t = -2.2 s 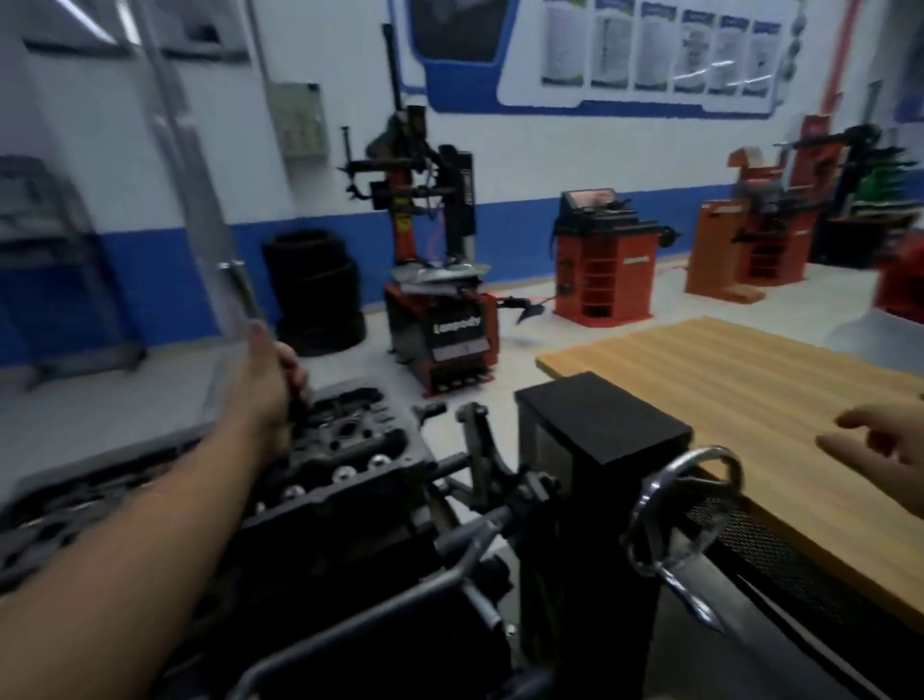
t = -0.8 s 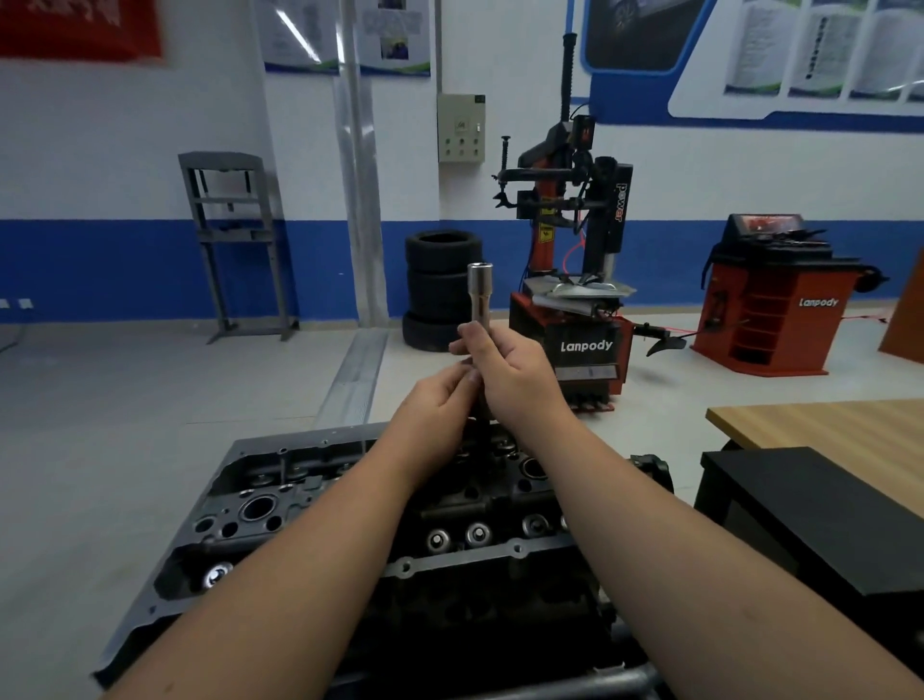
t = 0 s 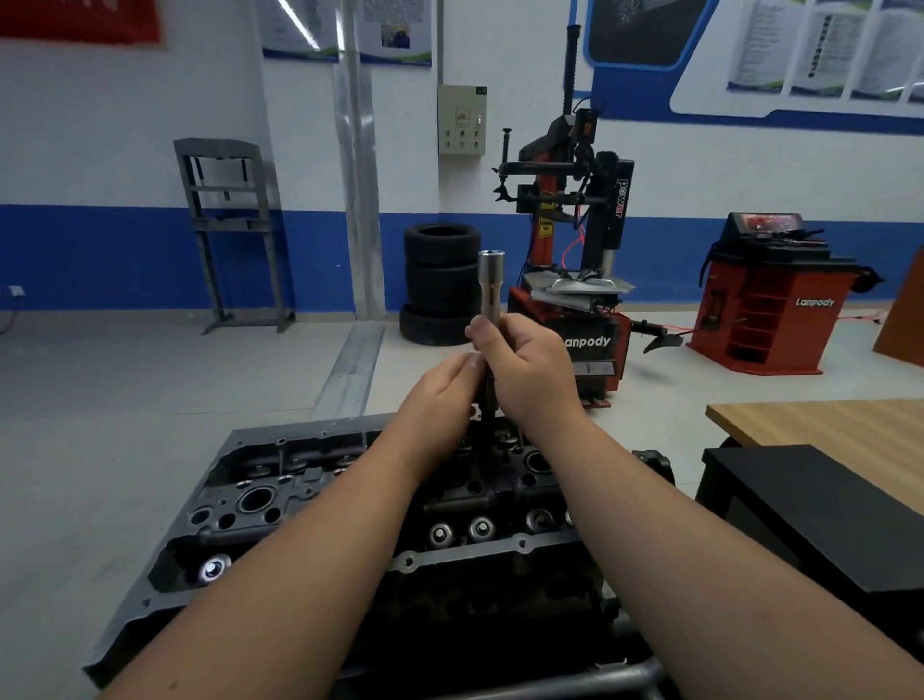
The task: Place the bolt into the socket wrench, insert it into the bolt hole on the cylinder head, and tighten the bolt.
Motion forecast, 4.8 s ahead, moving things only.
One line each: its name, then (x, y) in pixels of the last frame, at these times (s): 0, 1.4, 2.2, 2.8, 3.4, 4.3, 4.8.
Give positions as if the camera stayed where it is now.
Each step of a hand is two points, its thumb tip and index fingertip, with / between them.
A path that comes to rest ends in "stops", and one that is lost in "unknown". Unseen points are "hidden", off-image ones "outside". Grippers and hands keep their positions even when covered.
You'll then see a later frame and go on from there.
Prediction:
right hand: (479, 316)/(470, 335) (472, 314)/(463, 330) (478, 313)/(463, 339) (472, 319)/(485, 335) (473, 318)/(474, 335) (484, 310)/(480, 320) (491, 311)/(480, 309)

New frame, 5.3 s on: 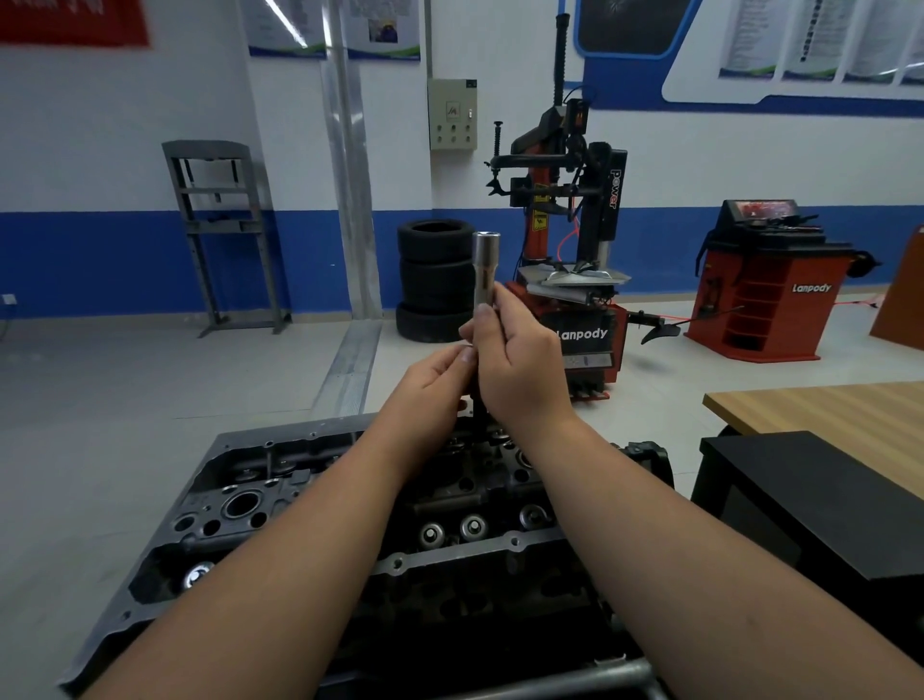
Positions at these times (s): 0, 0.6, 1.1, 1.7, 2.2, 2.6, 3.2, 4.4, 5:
left hand: (473, 341)/(501, 354) (484, 352)/(483, 348) (479, 344)/(485, 351) (473, 339)/(500, 347) (478, 343)/(491, 351) (478, 343)/(495, 344) (474, 343)/(497, 351) (483, 356)/(476, 352) (473, 342)/(496, 349)
right hand: (483, 304)/(468, 296) (451, 316)/(459, 297) (458, 313)/(457, 311) (473, 306)/(465, 274) (466, 306)/(470, 268) (464, 309)/(469, 278) (480, 300)/(465, 298) (459, 311)/(458, 301) (474, 306)/(468, 279)

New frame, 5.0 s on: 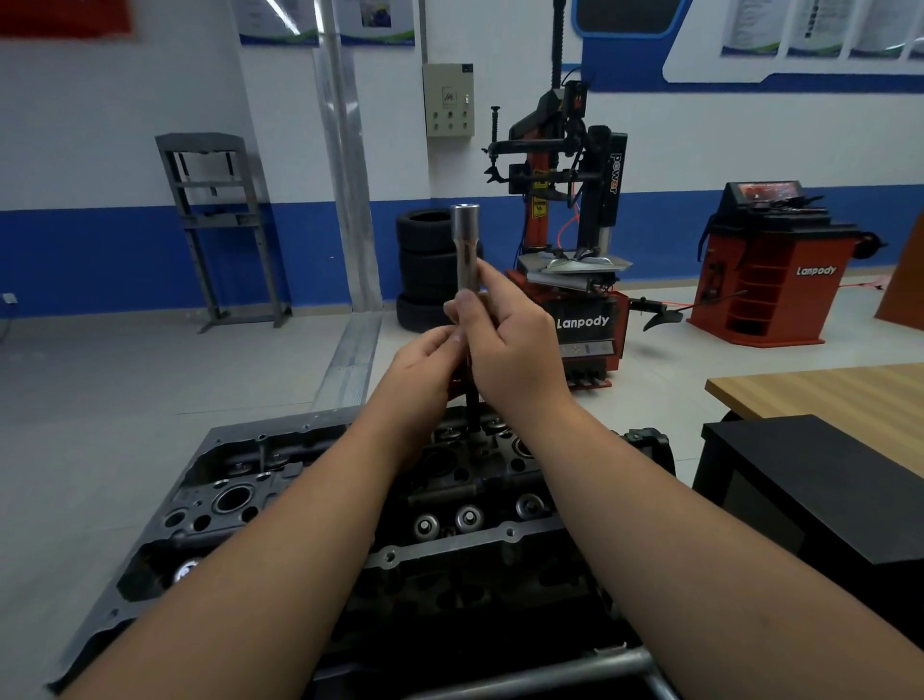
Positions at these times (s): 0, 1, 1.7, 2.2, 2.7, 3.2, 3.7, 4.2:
steel extension bar with socket bit: (469, 313) (471, 312) (466, 313) (468, 313) (464, 313) (455, 316) (453, 312) (458, 296)
left hand: (466, 329)/(491, 335) (473, 335)/(488, 336) (477, 341)/(473, 337) (478, 338)/(478, 337) (475, 330)/(473, 329) (478, 328)/(487, 339) (482, 325)/(480, 339) (499, 297)/(479, 314)
right hand: (466, 291)/(460, 263) (471, 288)/(480, 246) (452, 294)/(452, 284) (456, 295)/(449, 293) (456, 297)/(448, 269) (480, 278)/(469, 274) (488, 281)/(466, 342) (530, 271)/(491, 316)

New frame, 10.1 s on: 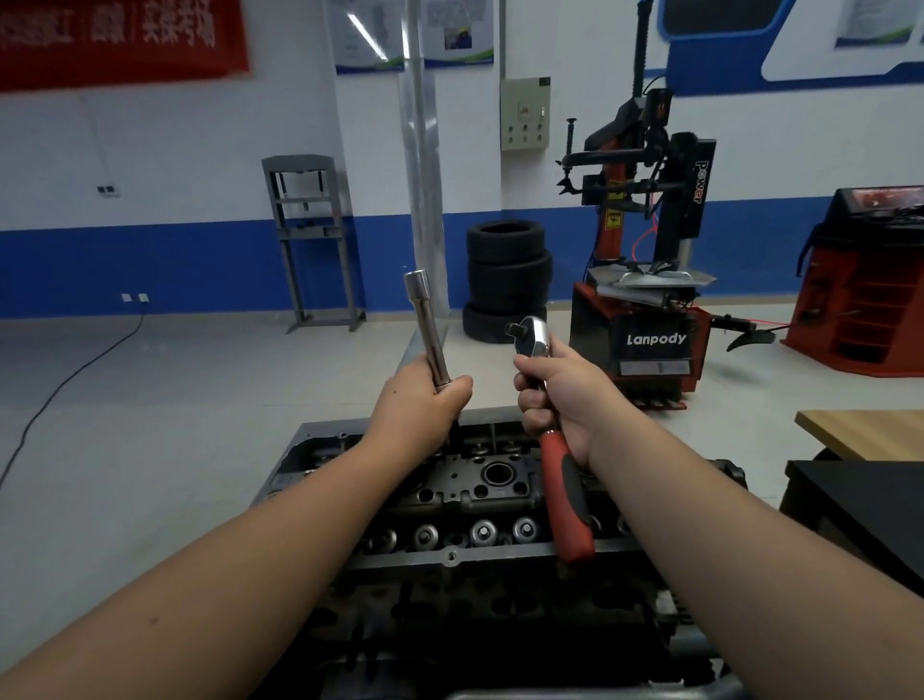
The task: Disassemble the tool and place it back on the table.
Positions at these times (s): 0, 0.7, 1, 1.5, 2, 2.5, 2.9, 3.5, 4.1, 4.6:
steel extension bar with socket bit: (436, 362) (438, 365) (449, 378) (418, 365) (460, 394) (414, 369) (428, 362) (441, 362) (425, 359) (418, 405)
left hand: (465, 374)/(452, 386) (465, 383)/(447, 398) (475, 394)/(455, 415) (455, 385)/(448, 405) (493, 402)/(464, 427) (441, 339)/(441, 372) (455, 338)/(447, 384) (478, 346)/(457, 394) (460, 343)/(443, 387) (468, 409)/(428, 429)
right hand: (512, 362)/(509, 339) (513, 363)/(514, 341) (511, 361)/(509, 333) (505, 363)/(500, 336) (502, 369)/(501, 352) (502, 366)/(499, 351) (502, 362)/(500, 347) (504, 362)/(500, 346) (501, 365)/(498, 352) (504, 363)/(506, 367)

